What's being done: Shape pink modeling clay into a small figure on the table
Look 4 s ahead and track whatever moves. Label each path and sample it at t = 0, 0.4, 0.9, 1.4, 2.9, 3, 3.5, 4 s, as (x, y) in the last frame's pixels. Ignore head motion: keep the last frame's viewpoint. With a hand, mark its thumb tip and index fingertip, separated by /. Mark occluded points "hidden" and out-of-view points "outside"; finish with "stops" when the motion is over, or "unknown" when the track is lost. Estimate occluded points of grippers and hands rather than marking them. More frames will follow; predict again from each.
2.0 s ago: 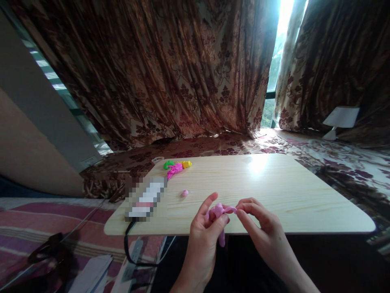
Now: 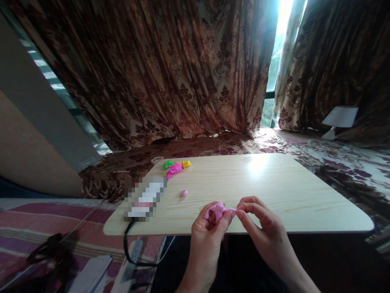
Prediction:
left hand: (230, 213)/(224, 206) (232, 214)/(231, 215) (232, 214)/(226, 206) (226, 210)/(223, 208) (232, 214)/(224, 205) (233, 213)/(224, 204) (231, 211)/(221, 204) (229, 212)/(220, 202)
right hand: (241, 212)/(241, 219) (240, 215)/(238, 219) (235, 218)/(234, 222) (242, 215)/(237, 217) (242, 210)/(239, 218) (241, 211)/(240, 219) (244, 208)/(240, 217) (238, 213)/(238, 223)

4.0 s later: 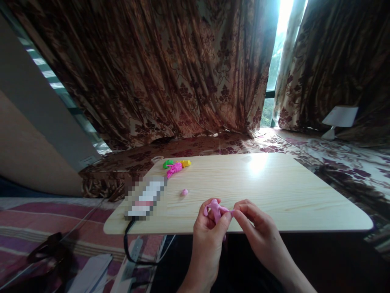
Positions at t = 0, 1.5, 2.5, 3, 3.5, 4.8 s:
light pink clay figure: (216, 212) (218, 209) (222, 209) (228, 212) (229, 212) (228, 167)
left hand: (229, 211)/(219, 201) (223, 211)/(218, 199) (228, 212)/(224, 202) (236, 216)/(230, 206) (237, 215)/(234, 206) (231, 167)/(229, 160)
right hand: (238, 212)/(237, 222) (238, 211)/(238, 218) (241, 204)/(236, 197) (238, 208)/(235, 212) (238, 208)/(236, 214) (240, 156)/(235, 158)

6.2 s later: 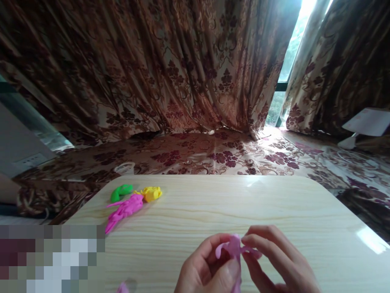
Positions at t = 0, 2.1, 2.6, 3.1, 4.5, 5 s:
light pink clay figure: (235, 255) (235, 257) (234, 258) (233, 258) outside outside
right hand: (251, 253)/(241, 246) (253, 254)/(244, 240) (252, 257)/(244, 241) (254, 258)/(247, 234) outside outside

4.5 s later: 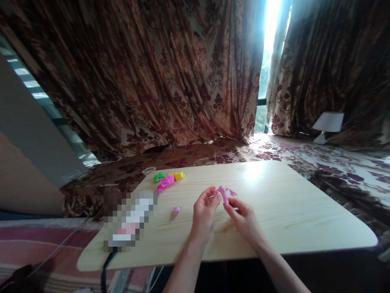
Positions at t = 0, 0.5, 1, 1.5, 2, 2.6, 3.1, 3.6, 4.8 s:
light pink clay figure: (224, 195) (224, 197) (225, 198) (227, 198) (226, 198) (223, 210) (222, 215) (223, 217) (221, 218)
left hand: (220, 195)/(218, 189) (215, 198)/(219, 198) (213, 201)/(210, 194) (228, 190)/(229, 190) (230, 191)/(229, 188) (228, 205)/(226, 203) (227, 207)/(227, 208) stops
right hand: (226, 203)/(221, 201) (226, 207)/(221, 206) (228, 207)/(223, 210) (228, 207)/(224, 210) (228, 207)/(223, 208) (232, 204)/(227, 209) (232, 205)/(229, 211) (233, 206)/(229, 211) (233, 206)/(233, 199)

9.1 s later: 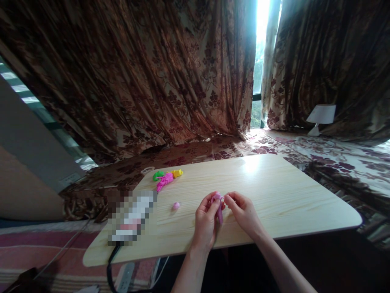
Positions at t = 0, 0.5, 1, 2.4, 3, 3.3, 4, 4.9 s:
right hand: (226, 197)/(224, 202) (225, 199)/(222, 202) (225, 198)/(222, 202) (227, 198)/(223, 192) (227, 199)/(224, 196) (226, 200)/(222, 196) (226, 200)/(223, 200) (224, 199)/(221, 202)

